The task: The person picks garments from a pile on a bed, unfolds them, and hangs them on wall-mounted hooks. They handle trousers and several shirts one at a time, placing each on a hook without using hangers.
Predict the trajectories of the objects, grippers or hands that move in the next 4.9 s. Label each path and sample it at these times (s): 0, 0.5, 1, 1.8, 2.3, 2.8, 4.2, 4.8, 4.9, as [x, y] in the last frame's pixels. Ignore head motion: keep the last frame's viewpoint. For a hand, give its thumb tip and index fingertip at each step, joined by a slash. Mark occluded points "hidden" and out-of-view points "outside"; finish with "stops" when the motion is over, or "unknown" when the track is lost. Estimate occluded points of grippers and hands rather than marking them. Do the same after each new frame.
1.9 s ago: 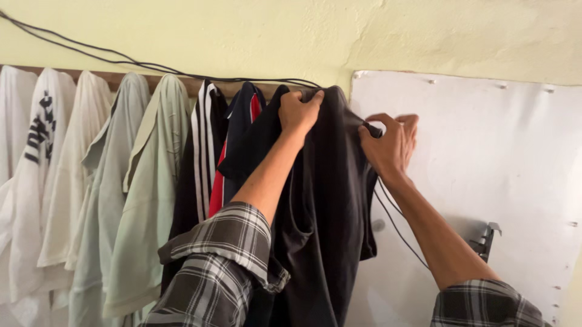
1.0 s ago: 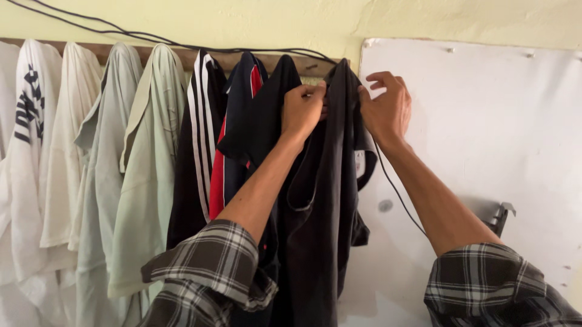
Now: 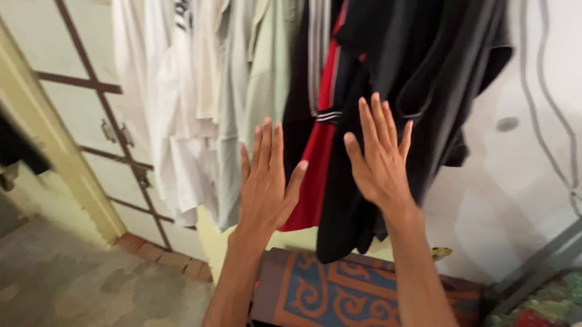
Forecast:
left hand: [304, 162]/[274, 123] [156, 240]/[126, 212] outside outside outside outside outside outside outside
right hand: [349, 137]/[365, 102] [208, 220]/[227, 189] [53, 269]/[72, 232] outside outside outside outside outside outside

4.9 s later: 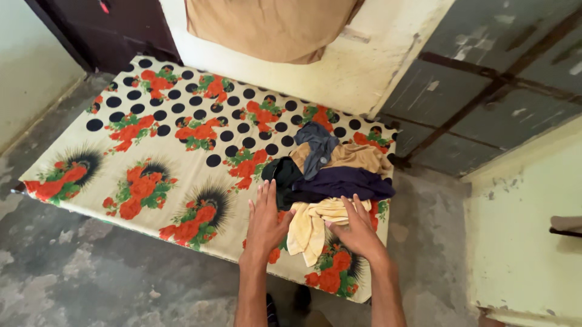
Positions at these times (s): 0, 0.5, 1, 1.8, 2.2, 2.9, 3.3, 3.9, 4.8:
tan trousers: [357, 157] [357, 157] [357, 157] [357, 157] [346, 158] [330, 134] [329, 113] [312, 92] [339, 55]
dark green garment: [282, 176] [282, 176] [282, 176] [272, 174] stops
left hand: [294, 211]/[271, 180] [271, 168]/[263, 146] [269, 165]/[262, 148] [262, 174]/[256, 164] [266, 174]/[265, 173] [305, 124]/[298, 120] [304, 88]/[300, 92] outside outside
right hand: [328, 225]/[344, 198] [318, 156]/[329, 134] [300, 158]/[301, 140] [286, 156]/[282, 144] [291, 155]/[288, 149] [307, 113]/[311, 112] [336, 38]/[344, 37] [358, 27]/[361, 18] outside

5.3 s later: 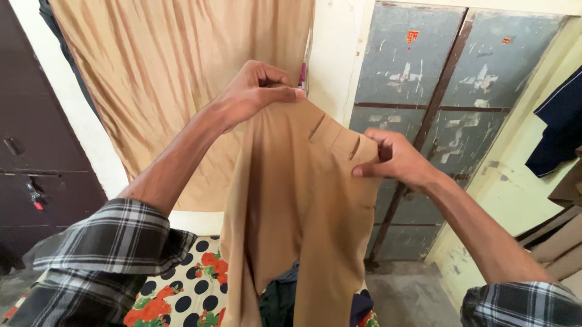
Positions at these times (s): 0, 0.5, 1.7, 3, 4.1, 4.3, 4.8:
tan trousers: [305, 209] [313, 203] [321, 209] [351, 199] [375, 158] [360, 154] [343, 147]
left hand: [302, 94]/[270, 105] [274, 94]/[248, 98] [333, 92]/[339, 95] [348, 99]/[326, 112] [308, 56]/[302, 23] [300, 38]/[283, 23] [296, 19]/[281, 1]
right hand: [356, 172]/[351, 153] [392, 136]/[399, 139] [350, 108]/[340, 92] [412, 48]/[445, 69] [519, 51]/[521, 53] [497, 52]/[510, 49] [487, 44]/[494, 35]

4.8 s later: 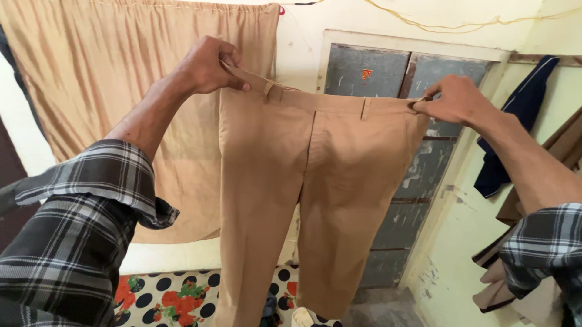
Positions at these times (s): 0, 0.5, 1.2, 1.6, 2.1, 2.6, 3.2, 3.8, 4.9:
tan trousers: [305, 195] [315, 205] [318, 212] [307, 201] [324, 198] [366, 207] [504, 231] outside outside
left hand: [246, 89]/[232, 74] [248, 103]/[235, 82] [247, 105]/[243, 89] [244, 89]/[234, 82] [252, 90]/[249, 86] [293, 83]/[301, 78] [547, 89]/[545, 89] outside outside
right hand: [418, 108]/[426, 100] [419, 109]/[416, 101] [418, 124]/[418, 114] [420, 119]/[419, 114] [440, 113]/[438, 113] [505, 106]/[508, 103] [545, 90]/[550, 98] outside outside

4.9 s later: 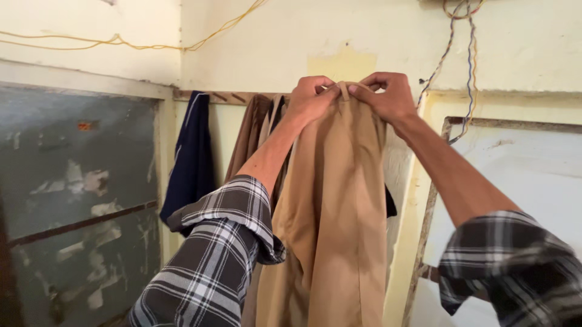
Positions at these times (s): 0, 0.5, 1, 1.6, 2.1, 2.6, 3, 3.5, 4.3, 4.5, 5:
tan trousers: [332, 218] [335, 201] [335, 198] [331, 225] [338, 245] [336, 289] stops
left hand: [337, 89]/[336, 93] [333, 86]/[327, 88] [327, 94]/[325, 99] [331, 134]/[316, 135] [314, 170]/[312, 171] [281, 277]/[267, 241] outside/[215, 320] outside unknown
right hand: [352, 90]/[357, 91] [345, 86]/[349, 83] [354, 101]/[352, 80] [361, 147]/[361, 143] [397, 190]/[390, 196] [353, 269]/[371, 234] outside/[318, 306] outside outside unknown

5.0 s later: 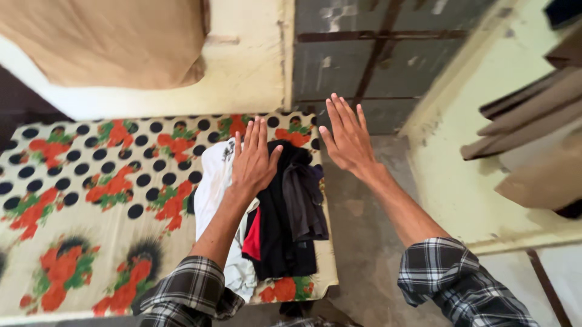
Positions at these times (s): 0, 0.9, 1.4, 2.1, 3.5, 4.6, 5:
white T-shirt with black lettering: [214, 186] [214, 186] [214, 186] [214, 197] [153, 277] outside outside
left hand: [281, 147]/[261, 120] [231, 175]/[215, 163] [223, 185]/[210, 176] [223, 196]/[221, 199] outside/[109, 326] outside outside
right hand: [322, 129]/[331, 99] [258, 152]/[256, 135] [240, 168]/[237, 155] [230, 149]/[236, 149] [160, 246]/[155, 237] outside outside

